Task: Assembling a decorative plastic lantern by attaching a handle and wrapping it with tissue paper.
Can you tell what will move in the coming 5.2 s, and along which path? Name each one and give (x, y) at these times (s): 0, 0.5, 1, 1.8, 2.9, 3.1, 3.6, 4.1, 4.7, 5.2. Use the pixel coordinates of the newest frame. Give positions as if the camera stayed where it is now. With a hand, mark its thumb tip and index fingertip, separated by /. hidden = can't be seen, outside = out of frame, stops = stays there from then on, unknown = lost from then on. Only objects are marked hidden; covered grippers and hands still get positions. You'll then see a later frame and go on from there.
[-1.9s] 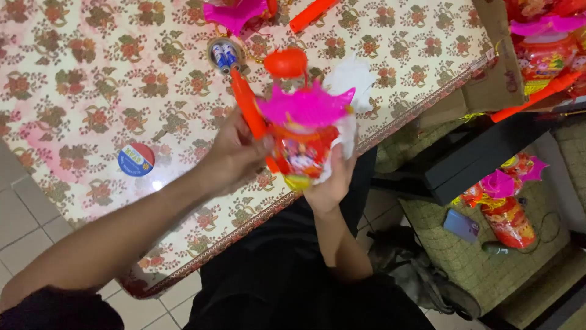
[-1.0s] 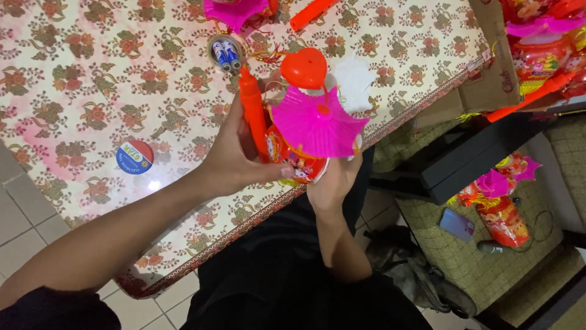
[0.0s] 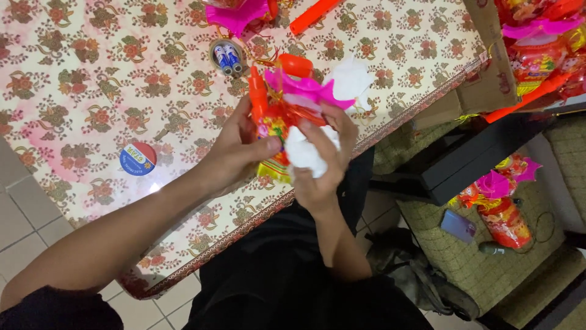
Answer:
red lantern with pink roof and attached handle: (288, 119) (288, 117) (269, 96) (282, 91) outside outside outside outside outside outside
white tissue sheet: (309, 149) (334, 151) (309, 132) (304, 68) (314, 78) stops
left hand: (282, 146)/(282, 94) (270, 130)/(267, 75) (249, 119)/(247, 66) (250, 123)/(215, 64) (538, 98)/(526, 104) (575, 68)/outside outside outside outside outside
right hand: (301, 167)/(301, 122) (338, 158)/(347, 124) (294, 139)/(292, 133) (282, 124)/(323, 64) outside outside outside outside (574, 94)/outside (560, 88)/outside

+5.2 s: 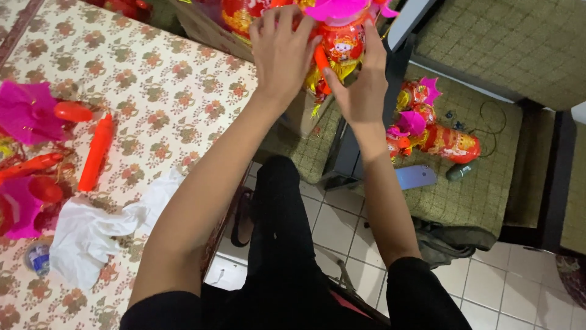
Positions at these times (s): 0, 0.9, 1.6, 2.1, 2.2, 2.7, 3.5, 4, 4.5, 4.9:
red lantern with pink roof and attached handle: (341, 35) (345, 41) (326, 153) (326, 153) (326, 153) (326, 153) hidden hidden hidden hidden
red lantern with pink roof and yellow tassel: (15, 209) (15, 209) (15, 209) (15, 209) (15, 209) outside (6, 111) (15, 126) (19, 112) outside
orange plastic handle tube: (29, 167) (29, 167) (29, 167) hidden hidden hidden (88, 170) (70, 206) outside outside
left hand: (317, 32)/(309, 18) (332, 53)/(306, 26) (254, 124)/(248, 104) (26, 179)/outside (5, 198)/outside outside (2, 250)/outside (62, 232)/(1, 206) outside outside
right hand: (325, 65)/(367, 25) (323, 71)/(359, 42) (279, 102)/(287, 89) (71, 184)/(38, 138) (55, 201)/outside outside (12, 144)/outside (32, 129)/outside outside/(37, 67) (46, 206)/outside

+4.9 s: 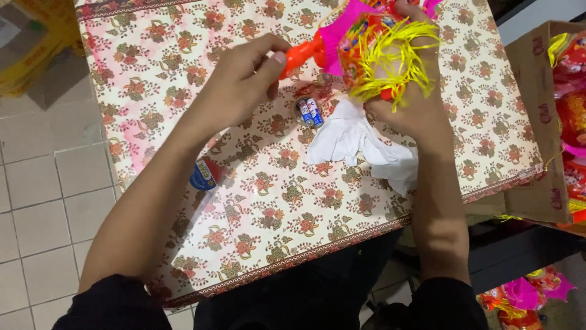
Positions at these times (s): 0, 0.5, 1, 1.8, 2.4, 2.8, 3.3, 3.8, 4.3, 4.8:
red lantern with pink roof and yellow tassel: (375, 50) (371, 48) (376, 75) (386, 69) stops
orange plastic handle tube: (293, 58) (278, 57) (292, 85) (321, 114) (320, 116) (309, 104) (316, 99) (312, 107) (308, 112) (317, 90)
orange handle cap: (313, 48) (304, 43) (320, 80) (348, 112) (342, 116) (352, 109) (356, 103) (359, 109) (352, 114) (359, 101)
left hand: (280, 55)/(293, 61) (286, 59)/(286, 70) (295, 84)/(283, 104) (318, 109)/(322, 107) (294, 109)/(311, 118) (325, 133)/(313, 78) (313, 96)/(306, 88) (322, 112)/(308, 95) (329, 145)/(305, 99) (308, 85)/(294, 105)
right hand: (367, 98)/(395, 39) (352, 83)/(400, 32) (363, 87)/(377, 40) (332, 130)/(341, 106) (329, 128)/(336, 106) (341, 123)/(349, 102) (334, 123)/(354, 90) (348, 125)/(354, 98) (340, 128)/(350, 102) (363, 99)/(366, 99)

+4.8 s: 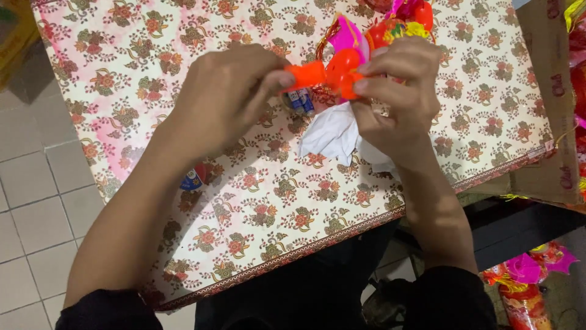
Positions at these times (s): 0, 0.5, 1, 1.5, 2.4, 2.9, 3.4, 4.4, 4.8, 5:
orange plastic handle tube: (300, 76) (315, 116) (311, 97) (313, 114) (314, 104) (310, 105) (309, 99) (310, 96) (303, 86) (300, 86)
orange handle cap: (352, 85) (336, 64) hidden hidden hidden (317, 86) (317, 86) hidden hidden hidden
blue and white AA battery: (305, 100) (305, 100) (305, 100) (305, 100) (364, 132) (326, 127) (318, 117) hidden hidden hidden
blue and white AA battery: (295, 100) (295, 100) (295, 100) (295, 100) (295, 100) (295, 100) (295, 100) (335, 96) (351, 94) (346, 96)
left hand: (290, 70)/(279, 93) (312, 129)/(321, 99) (309, 110)/(310, 78) (311, 126)/(313, 93) (309, 108)/(311, 91) (304, 108)/(311, 94) (298, 105)/(306, 86) (295, 91)/(304, 82) (293, 89)/(288, 81) (295, 87)/(286, 82)
right hand: (356, 81)/(359, 83) (332, 68)/(333, 59) (308, 94)/(322, 80) (296, 101)/(317, 80) (353, 135)/(368, 137) (320, 124)/(335, 133) (324, 113)/(320, 115) (293, 98)/(311, 95) (360, 102)/(378, 102) (353, 101)/(371, 110)

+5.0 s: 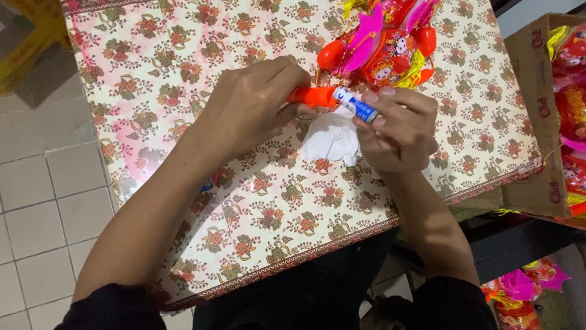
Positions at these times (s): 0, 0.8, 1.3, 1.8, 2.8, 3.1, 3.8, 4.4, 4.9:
orange plastic handle tube: (311, 96) (314, 102) (309, 71) (325, 130) (299, 89) (302, 82) (310, 100) stops
orange handle cap: hidden hidden hidden hidden (337, 76) (333, 81) (333, 99) stops
blue and white AA battery: (355, 105) (344, 108) (328, 67) (332, 143) (318, 87) (320, 81) hidden hidden (327, 100)
left hand: (307, 97)/(299, 93) (315, 102)/(299, 98) (301, 75)/(307, 57) (321, 122)/(330, 111) (284, 103)/(299, 77) (291, 100)/(304, 71) (301, 99)/(309, 93) (301, 115)/(304, 111) (313, 107)/(306, 103)
right hand: (361, 111)/(377, 119) (343, 115)/(355, 110) (345, 91)/(333, 88) (322, 117)/(323, 91) (346, 82)/(347, 66) (343, 86)/(348, 72) (324, 111)/(331, 90) (327, 118)/(330, 95) (332, 111)/(337, 94)

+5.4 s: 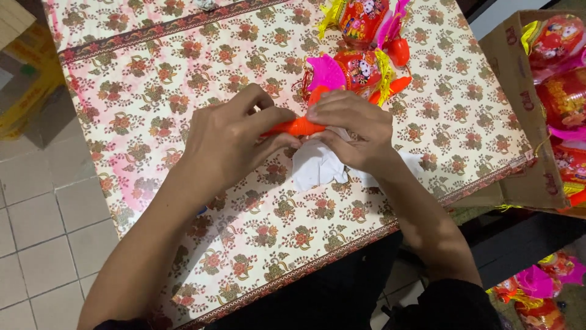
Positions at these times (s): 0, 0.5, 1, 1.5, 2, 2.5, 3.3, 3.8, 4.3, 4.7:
orange plastic handle tube: (286, 126) (297, 122) (286, 116) (294, 114) (287, 111) (289, 110) (291, 113) (293, 112) (296, 110) (291, 110)
orange handle cap: (314, 126) (324, 120) (326, 117) (328, 115) (328, 113) (329, 110) (331, 112) (331, 112) (331, 111) (335, 109)
left hand: (302, 142)/(290, 119) (298, 134)/(303, 109) (293, 114)/(295, 100) (294, 118)/(281, 105) (298, 116)/(278, 99) (289, 112)/(282, 101) (291, 110)/(286, 100) (290, 115)/(286, 100) (290, 114)/(291, 97) (284, 116)/(282, 90)
right hand: (310, 135)/(311, 119) (317, 133)/(317, 114) (314, 128)/(319, 109) (320, 126)/(323, 109) (326, 118)/(327, 104) (326, 115)/(328, 100) (329, 114)/(331, 100) (328, 115)/(330, 100) (330, 114)/(330, 100) (337, 112)/(334, 96)

